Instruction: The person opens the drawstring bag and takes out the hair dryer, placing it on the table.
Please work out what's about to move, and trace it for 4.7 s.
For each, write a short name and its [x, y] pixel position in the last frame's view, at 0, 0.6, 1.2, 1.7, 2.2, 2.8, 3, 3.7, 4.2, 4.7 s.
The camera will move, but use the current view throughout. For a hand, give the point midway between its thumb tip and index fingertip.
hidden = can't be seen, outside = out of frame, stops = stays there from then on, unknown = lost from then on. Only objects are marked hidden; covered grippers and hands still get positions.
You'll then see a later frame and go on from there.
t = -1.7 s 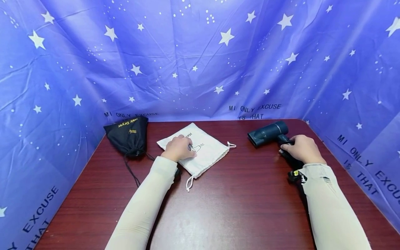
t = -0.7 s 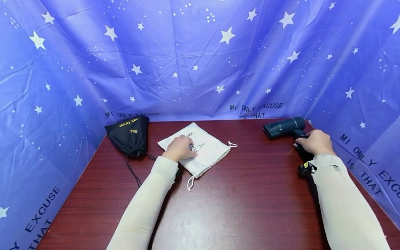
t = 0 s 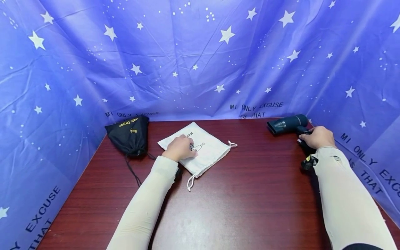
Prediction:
white drawstring bag: [196, 148] [196, 148] [196, 148] [196, 148] [196, 148] [196, 148] [197, 148] [205, 148] [209, 149] [217, 149]
left hand: [200, 150] [200, 150] [200, 150] [198, 147] [188, 146] [189, 150] [189, 151] [196, 149] [201, 149] [207, 150]
right hand: [312, 135] [311, 134] [313, 128] [282, 118] [227, 143] [212, 154] [215, 158] [224, 158] [229, 158] [236, 159]

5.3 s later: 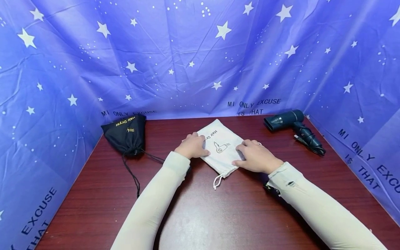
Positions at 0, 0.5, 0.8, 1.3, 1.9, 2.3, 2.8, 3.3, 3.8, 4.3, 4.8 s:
white drawstring bag: [221, 147] [230, 147] [236, 147] [248, 147] [259, 147] [262, 147] stops
left hand: [212, 147] [217, 146] [216, 146] [212, 147] [209, 152] [207, 155] [204, 158] [200, 157] [182, 142] [159, 140] [136, 133]
right hand: [241, 157] [249, 157] [257, 157] [269, 156] [280, 156] [283, 157] [279, 154] [249, 146] [221, 147] [204, 149] [195, 152]

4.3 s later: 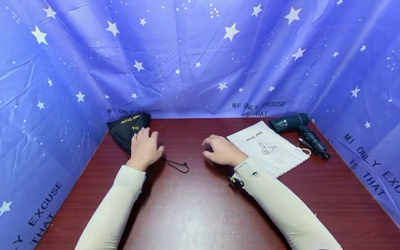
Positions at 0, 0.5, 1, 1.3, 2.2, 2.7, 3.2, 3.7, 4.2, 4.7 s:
black drawstring bag: [131, 132] [131, 132] [131, 132] [132, 133] [132, 132] [132, 132] [133, 133] [135, 134] [137, 134] [139, 136]
left hand: [164, 139] [142, 131] [127, 130] [127, 130] [130, 133] [129, 134] stops
right hand: [209, 149] [200, 152] [182, 148] [168, 143] [149, 141] [151, 140] [151, 139] [155, 140] [159, 140] [162, 141]

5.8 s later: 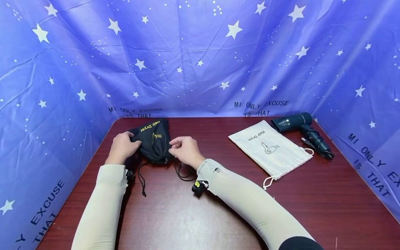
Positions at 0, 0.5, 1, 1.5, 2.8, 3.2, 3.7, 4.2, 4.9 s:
black drawstring bag: [153, 140] [157, 141] [163, 142] [169, 145] [185, 146] stops
left hand: [140, 138] [144, 139] [149, 141] [154, 144] [172, 145] [172, 144] [172, 145] [173, 143] [198, 165]
right hand: [175, 147] [180, 148] [183, 151] [189, 154] [207, 157] [207, 157] [207, 158] [208, 156] [209, 161]

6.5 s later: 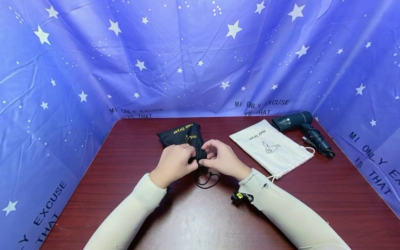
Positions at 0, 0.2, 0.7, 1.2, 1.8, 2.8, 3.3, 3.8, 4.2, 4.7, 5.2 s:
left hand: [198, 160] [199, 158] [200, 155] [198, 155] [197, 154] [194, 152] [194, 152] stops
right hand: [207, 156] [206, 154] [205, 150] [205, 150] [205, 149] [207, 147] [208, 147] stops

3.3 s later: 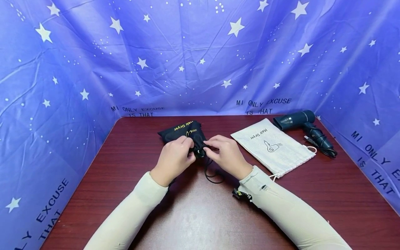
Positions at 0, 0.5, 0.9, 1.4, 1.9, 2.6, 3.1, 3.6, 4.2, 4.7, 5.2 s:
left hand: [195, 150] [194, 150] [193, 151] [193, 151] [192, 151] [192, 151] [191, 152] [190, 152] [190, 151] [188, 151] [186, 151]

